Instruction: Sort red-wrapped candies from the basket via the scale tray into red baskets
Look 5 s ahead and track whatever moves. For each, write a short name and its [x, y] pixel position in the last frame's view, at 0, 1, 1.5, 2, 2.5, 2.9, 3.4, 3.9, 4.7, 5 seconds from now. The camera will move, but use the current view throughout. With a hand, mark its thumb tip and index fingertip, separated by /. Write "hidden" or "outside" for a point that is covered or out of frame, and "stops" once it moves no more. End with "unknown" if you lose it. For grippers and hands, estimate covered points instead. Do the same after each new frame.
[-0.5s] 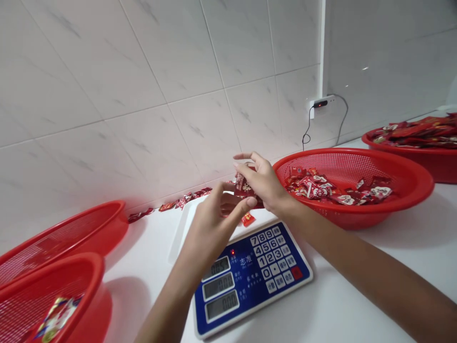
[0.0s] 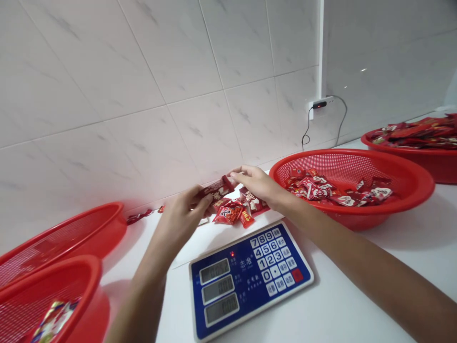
dark red candy packet: [216, 190] [211, 232] stops
dark red candy packet: [253, 200] [257, 189] [241, 191] [216, 206] stops
left hand: [221, 194]/[217, 201] [211, 192]/[210, 199] [237, 200]/[233, 209] [215, 202]/[206, 216] [198, 184]/[195, 194] [203, 187]/[199, 196] [206, 189]/[202, 198] [209, 190]/[204, 199] [209, 192]/[204, 201] [206, 190]/[199, 194]
right hand: [229, 173]/[229, 179] [237, 165]/[234, 162] [232, 171]/[232, 165] [239, 168]/[238, 158] [238, 169]/[236, 159] [235, 205]/[237, 194] [251, 223]/[247, 211] [252, 227]/[257, 218] [274, 175]/[277, 169] [274, 173]/[276, 165]

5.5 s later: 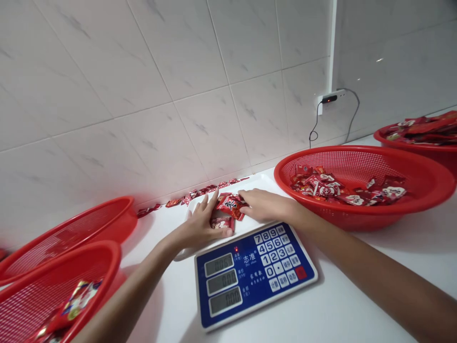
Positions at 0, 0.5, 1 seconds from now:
left hand: [233, 230]/[220, 192] [245, 222]/[239, 192] [242, 216]/[236, 198]
right hand: [240, 209]/[239, 203] [240, 224]/[233, 202] [257, 177]/[248, 160]

